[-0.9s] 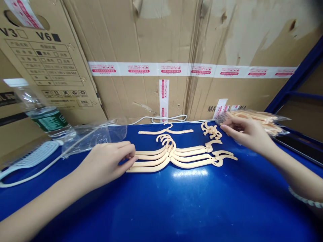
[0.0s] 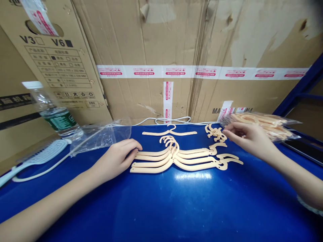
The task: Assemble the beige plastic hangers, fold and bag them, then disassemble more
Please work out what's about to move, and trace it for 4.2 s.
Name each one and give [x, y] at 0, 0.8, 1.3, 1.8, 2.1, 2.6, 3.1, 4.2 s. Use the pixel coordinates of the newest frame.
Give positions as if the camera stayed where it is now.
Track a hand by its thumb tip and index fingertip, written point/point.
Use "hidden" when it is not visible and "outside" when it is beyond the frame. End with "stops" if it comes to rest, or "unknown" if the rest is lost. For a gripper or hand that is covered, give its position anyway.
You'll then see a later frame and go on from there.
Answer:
beige plastic hanger: [170, 132] [170, 132] [170, 132] [171, 124] [166, 118] [167, 132] [172, 138] [173, 142]
left hand: [138, 148]/[142, 152] [138, 148]/[143, 147] [153, 137]/[154, 132] [154, 134]/[154, 132] [144, 138]/[146, 138] [143, 156]/[148, 151] [145, 158]/[150, 152] [145, 158]/[149, 155]
right hand: [222, 131]/[225, 136] [219, 134]/[219, 138] [219, 135]/[219, 138] [233, 126]/[231, 130] [230, 130]/[226, 132] [218, 135]/[212, 133] [215, 134]/[210, 136] [215, 139]/[215, 137]

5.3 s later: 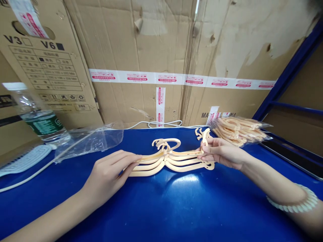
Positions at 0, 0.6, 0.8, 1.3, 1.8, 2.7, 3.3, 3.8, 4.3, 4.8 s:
beige plastic hanger: [167, 152] [165, 141] [164, 140] [154, 139] [166, 155] [168, 170] [165, 168] [164, 161] stops
beige plastic hanger: [165, 163] [165, 163] [165, 163] [165, 163] [165, 163] [165, 163] [165, 163] [164, 156] stops
stack of beige plastic hangers: [165, 157] [165, 157] [165, 157] [165, 157] [165, 157] [165, 157] [164, 154] [163, 149] stops
pile of beige hanger end pieces: [200, 134] [200, 134] [200, 134] [200, 134] [200, 134] [200, 134] [200, 134] [200, 134] [203, 134] [191, 131]
beige hooked hanger end piece: [205, 138] [213, 133] [214, 131] [215, 140] [219, 164] [214, 164] [217, 162] [212, 156] [208, 153] [208, 153]
left hand: [136, 162]/[143, 160] [138, 165]/[145, 160] [138, 165]/[146, 159] [129, 162]/[134, 158] unknown
right hand: [201, 148]/[204, 149] [203, 143]/[207, 142] [203, 141]/[206, 141] [221, 129]/[216, 129] [223, 163]/[217, 162] [212, 158]/[208, 156] [183, 176]/[177, 155] [179, 167]/[176, 148] [218, 139]/[196, 135] [189, 133]/[187, 130]

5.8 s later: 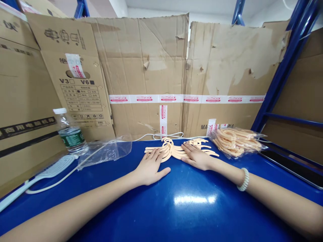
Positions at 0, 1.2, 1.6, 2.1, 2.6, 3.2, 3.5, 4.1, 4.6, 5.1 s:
beige hooked hanger end piece: [209, 153] hidden hidden hidden hidden hidden hidden [202, 151] stops
beige hooked hanger end piece: hidden hidden hidden hidden hidden hidden [186, 137] [153, 163] [145, 161] [135, 158]
left hand: [170, 168]/[164, 151] [159, 191]/[166, 176] [158, 190]/[166, 177] [158, 189]/[167, 177] [158, 190]/[167, 177] [158, 190]/[167, 177] [159, 186]/[167, 176] [158, 164]/[156, 170] [153, 160]/[152, 167] [149, 159]/[145, 163]
right hand: [181, 159]/[180, 146] [187, 149]/[185, 139] [196, 144]/[193, 143] [193, 149]/[189, 143] [193, 148]/[190, 144] [193, 144]/[189, 140] [190, 141]/[186, 136] [170, 186]/[158, 174] [177, 170]/[176, 152] [180, 159]/[180, 161]

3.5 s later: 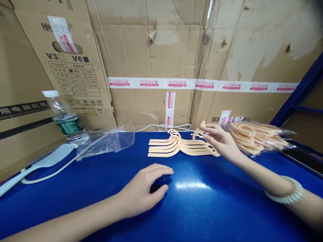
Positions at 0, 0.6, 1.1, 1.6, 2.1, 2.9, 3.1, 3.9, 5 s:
beige plastic hanger: [180, 149] [180, 149] [179, 146] [177, 151] [191, 147] [193, 150] [192, 152] [190, 153] [184, 150]
beige hooked hanger end piece: hidden [219, 148] [219, 148] [218, 149] [221, 152] hidden hidden [225, 159] [235, 165]
beige hooked hanger end piece: [198, 130] [159, 160] [150, 157] [138, 152] [140, 147] [142, 147] [142, 147] [136, 149] [134, 168]
left hand: [166, 186]/[175, 174] [166, 161]/[162, 167] [160, 156]/[157, 163] [155, 155]/[149, 158] [153, 152]/[149, 154] [153, 156]/[149, 157] [154, 156]/[149, 157] [153, 157]/[145, 158] [169, 205]/[180, 197]
right hand: [203, 135]/[197, 129] [181, 190]/[166, 174] [185, 166]/[184, 146] [189, 155]/[189, 157] [195, 152]/[193, 150] [197, 153]/[195, 152] [198, 155]/[192, 154] [197, 159]/[192, 156] [193, 159]/[187, 156]

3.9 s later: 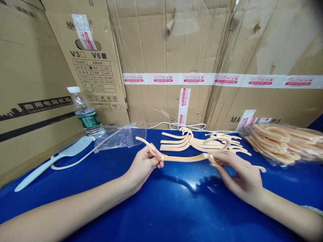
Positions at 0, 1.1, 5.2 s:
beige plastic hanger: [209, 156] [202, 152] [195, 166]
beige hooked hanger end piece: [256, 168] [267, 176] [252, 165]
beige hooked hanger end piece: [149, 146] [147, 165] [139, 166]
left hand: [167, 156]/[158, 157] [184, 210]/[196, 203] [183, 217]/[200, 202]
right hand: [216, 163]/[211, 160] [210, 162]/[203, 158] unknown

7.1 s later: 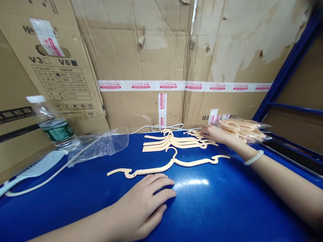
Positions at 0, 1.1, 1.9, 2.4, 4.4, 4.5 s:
beige plastic hanger: [170, 144] [170, 144] [170, 144] [172, 143] [179, 160] [180, 163]
beige hooked hanger end piece: hidden hidden [166, 184] [142, 154] [124, 161] [123, 162]
left hand: [162, 205]/[179, 198] [161, 206]/[179, 199] [174, 191]/[169, 192] [156, 163]/[153, 164] [137, 170]/[133, 172] [136, 169]/[132, 171]
right hand: [204, 134]/[200, 136] [204, 133]/[204, 132] [175, 173]/[176, 175] [187, 146]/[187, 148] [199, 158]/[195, 158] [200, 160]/[192, 160]

